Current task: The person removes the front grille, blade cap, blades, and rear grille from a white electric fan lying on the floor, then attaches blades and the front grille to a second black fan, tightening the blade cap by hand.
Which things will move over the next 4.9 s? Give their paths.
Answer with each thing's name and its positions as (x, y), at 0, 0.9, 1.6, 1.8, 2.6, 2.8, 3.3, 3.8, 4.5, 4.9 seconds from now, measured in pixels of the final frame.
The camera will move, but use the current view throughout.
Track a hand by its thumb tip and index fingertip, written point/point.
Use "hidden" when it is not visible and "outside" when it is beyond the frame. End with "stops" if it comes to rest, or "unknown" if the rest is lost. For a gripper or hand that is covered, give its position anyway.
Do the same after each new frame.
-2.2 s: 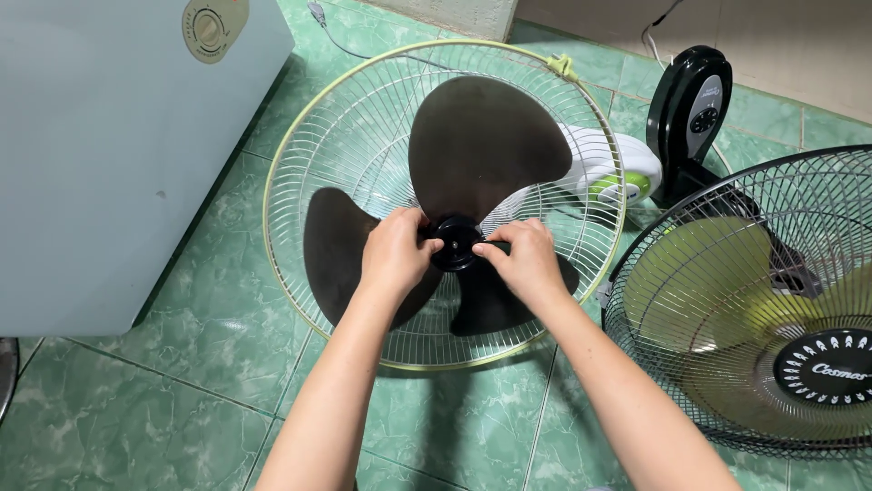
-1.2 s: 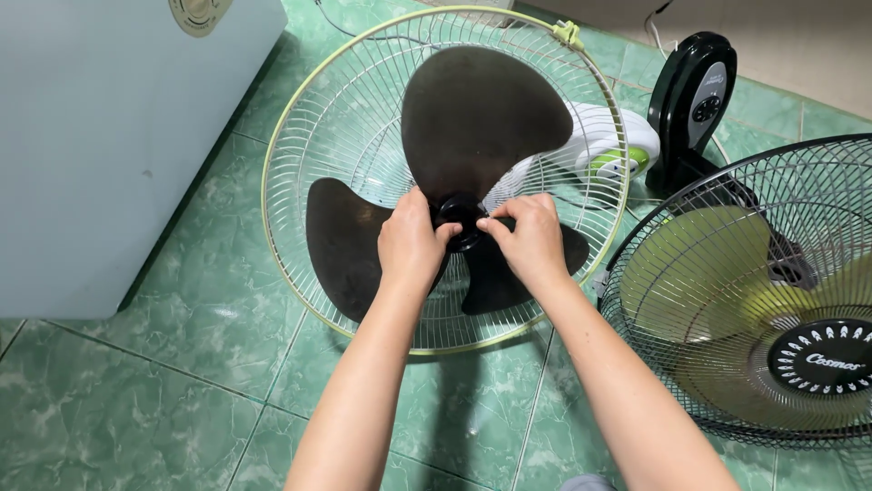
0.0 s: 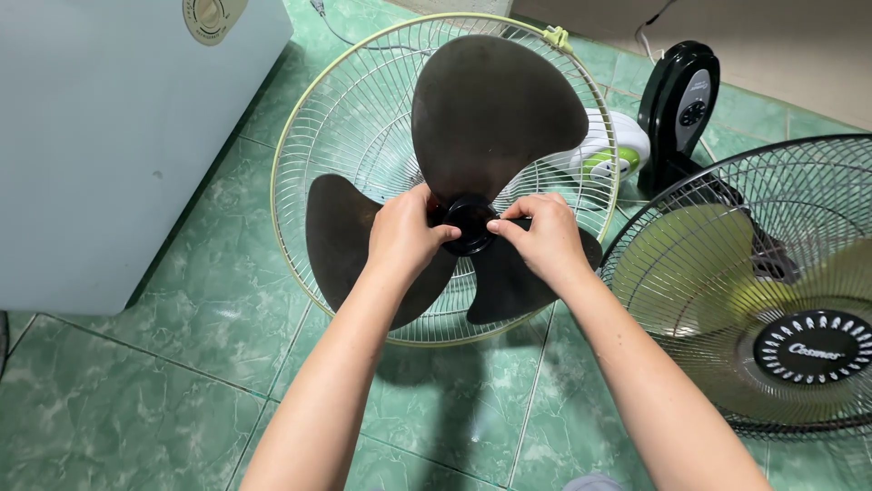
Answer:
black three-blade fan propeller: (469, 226) (783, 322) outside outside (853, 419) (860, 425) outside outside outside hidden
left hand: (454, 236)/(438, 207) (846, 347)/(812, 271) outside outside (824, 453)/(855, 421) (842, 456)/outside outside outside (461, 209)/(465, 182) (413, 227)/(410, 172)
right hand: (493, 227)/(508, 223) (827, 335)/(841, 328) outside outside (846, 451)/(849, 443) (863, 454)/(864, 456) outside outside (598, 226)/(608, 211) (499, 244)/(514, 216)

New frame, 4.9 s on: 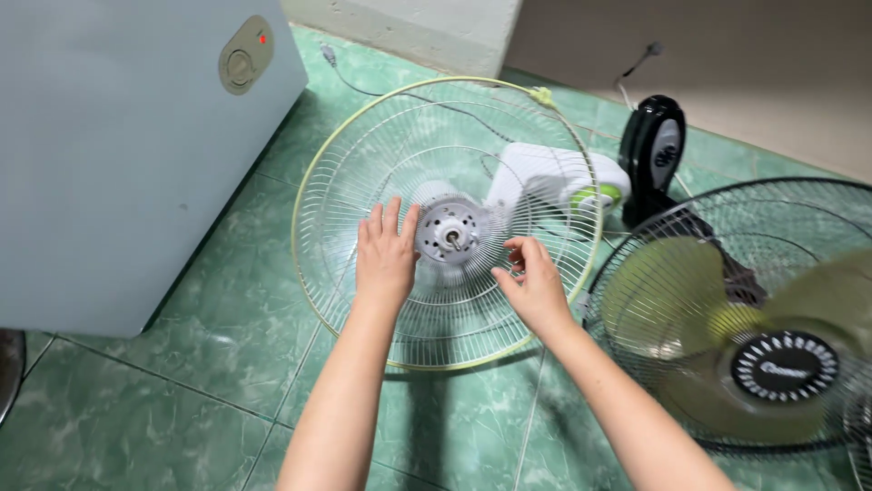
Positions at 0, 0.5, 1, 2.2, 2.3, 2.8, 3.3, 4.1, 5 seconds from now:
lime green grille rim ring: (447, 224) (447, 224) (460, 215) (456, 212) (456, 212) (456, 213) (457, 211) (457, 208) (459, 217)
left hand: (416, 256)/(414, 206) (352, 202)/(331, 151) (318, 206)/(325, 158) (320, 198)/(325, 155) (322, 197)/(326, 153) (319, 194)/(319, 153) (322, 192)/(322, 150) (318, 202)/(321, 148) (322, 212)/(331, 209)
right hand: (496, 272)/(509, 247) (445, 260)/(480, 233) (461, 262)/(469, 231) (475, 263)/(448, 236) (462, 265)/(464, 223) (453, 260)/(457, 228) (451, 258)/(472, 231) (454, 259)/(474, 231) (455, 258)/(467, 226)

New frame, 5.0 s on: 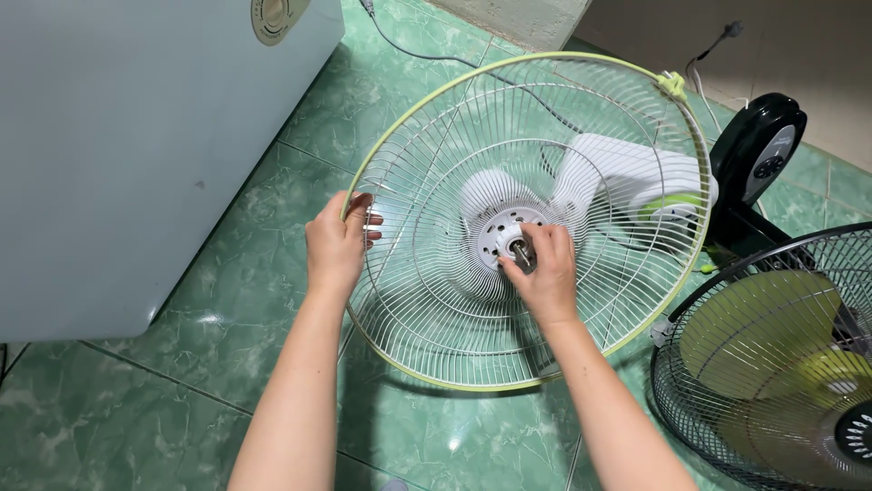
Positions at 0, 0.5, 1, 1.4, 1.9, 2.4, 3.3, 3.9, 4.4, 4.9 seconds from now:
white wire rear grille: (526, 224) (513, 207) (492, 263) (492, 288) (496, 283) stops
lime green grille rim ring: (527, 221) (514, 205) (494, 266) (494, 292) (499, 286) stops
white plastic grille lock nut: (515, 244) (514, 222) (492, 252) (493, 278) (486, 273) stops
white and green fan body: (627, 176) (605, 157) (591, 189) (603, 225) stops
left hand: (364, 200)/(372, 196) (353, 194)/(361, 202) (319, 222)/(324, 235) (324, 222)/(326, 233) (305, 212)/(297, 209) (304, 213)/(297, 207) (297, 224)/(294, 201) (297, 224)/(294, 199) (299, 227)/(296, 198) (300, 232)/(296, 198)
right hand: (505, 260)/(525, 228) (497, 252)/(523, 205) (478, 275)/(493, 236) (487, 307)/(487, 249) (491, 298)/(477, 237) (485, 295)/(485, 237) (463, 291)/(494, 226) (488, 294)/(485, 234) (484, 292)/(486, 221) (466, 287)/(500, 225)

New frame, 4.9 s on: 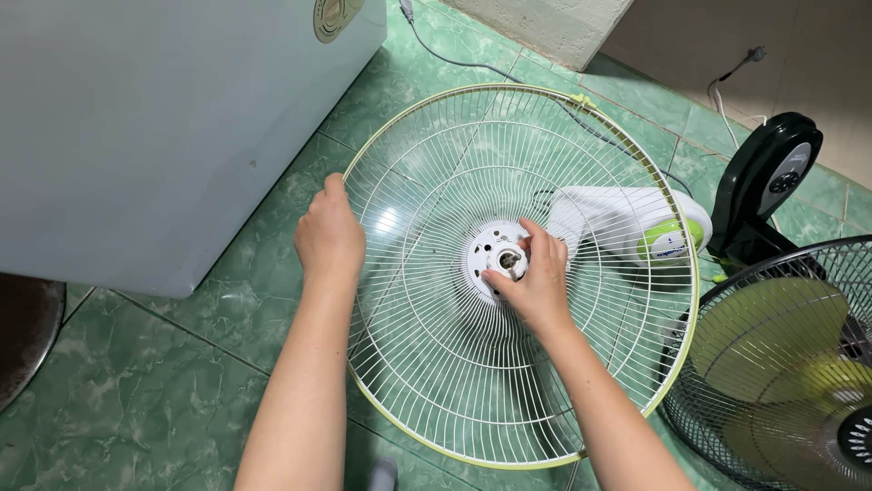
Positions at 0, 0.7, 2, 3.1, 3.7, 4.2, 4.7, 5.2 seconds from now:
right hand: (486, 279)/(521, 222) (478, 276)/(525, 218) (482, 280)/(522, 227) (505, 285)/(502, 234) (495, 278)/(513, 227) (490, 271)/(533, 228) (490, 281)/(523, 227) (496, 286)/(516, 221)

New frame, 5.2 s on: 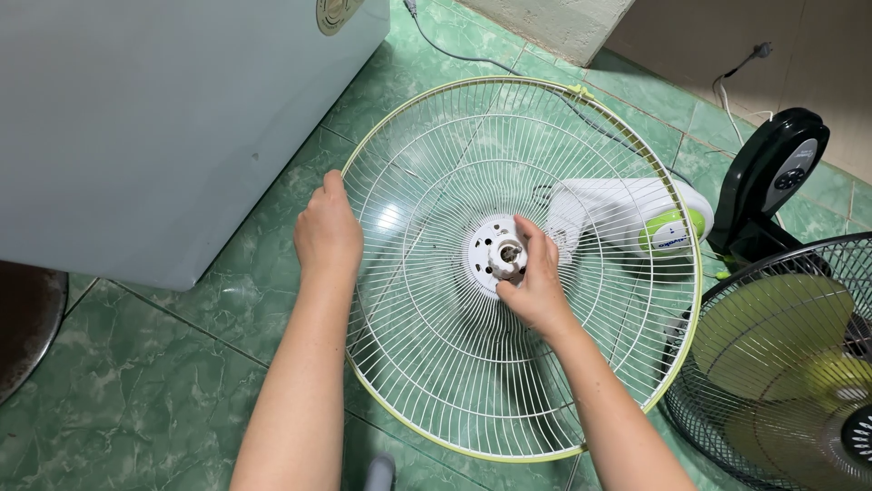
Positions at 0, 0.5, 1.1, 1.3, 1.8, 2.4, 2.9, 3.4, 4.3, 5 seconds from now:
white wire rear grille: (515, 266) (515, 266) (510, 266) (510, 265) (511, 265) (486, 264) (479, 264) (490, 262) (492, 273) (492, 272)
lime green grille rim ring: (519, 267) (519, 268) (513, 269) (514, 268) (515, 268) (486, 265) (477, 270) (490, 268) (494, 275) (491, 284)
white and green fan body: (623, 215) (623, 215) (623, 215) (623, 215) (623, 215) (623, 215) (623, 215) (623, 215) (619, 250) (630, 246)
left hand: (334, 212)/(332, 182) (334, 210)/(333, 180) (343, 191)/(334, 180) (349, 195)/(334, 172) (372, 197)/(359, 159) (612, 357)/(602, 332) (639, 384)/(638, 303) (633, 397)/(643, 311) (607, 403)/(608, 375) (609, 311)/(580, 229)
right hand: (499, 282)/(519, 216) (496, 275)/(518, 209) (527, 271)/(540, 224) (492, 286)/(514, 224) (549, 266)/(562, 228) (684, 268)/(672, 268) (674, 231)/(666, 262) (667, 243)/(680, 276) (647, 123)/(630, 142) (604, 117)/(610, 155)

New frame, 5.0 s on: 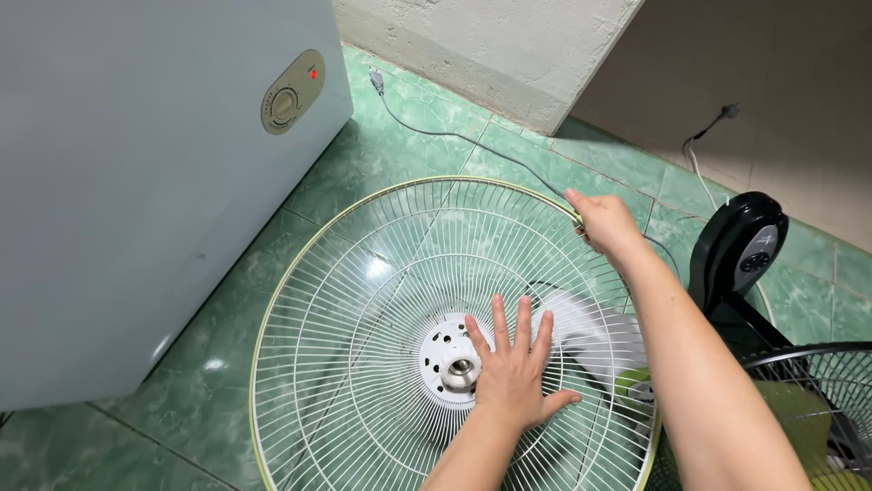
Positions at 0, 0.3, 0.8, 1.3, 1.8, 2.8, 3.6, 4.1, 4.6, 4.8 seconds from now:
white wire rear grille: (455, 360) (455, 361) (457, 360) (455, 358) (458, 361) (455, 351) (448, 381) (450, 388) stops
lime green grille rim ring: (455, 371) (455, 372) (458, 369) (456, 367) (459, 369) (489, 317) (388, 324) (458, 282) (691, 325) outside
left hand: (579, 401)/(545, 312) (576, 403)/(546, 312) (576, 406)/(547, 313) (575, 405)/(548, 313) (577, 413)/(551, 320) (574, 396)/(545, 309) (462, 310)/(474, 265) (291, 295)/(269, 233) (428, 291)/(425, 219) (580, 313)/(585, 241)
right hand: (568, 192)/(578, 228) (589, 192)/(590, 216) (567, 206)/(580, 228) (559, 213)/(599, 231) (574, 197)/(587, 231) (605, 224)/(601, 225) (585, 270)/(570, 289) (664, 286)/(643, 301) outside outside

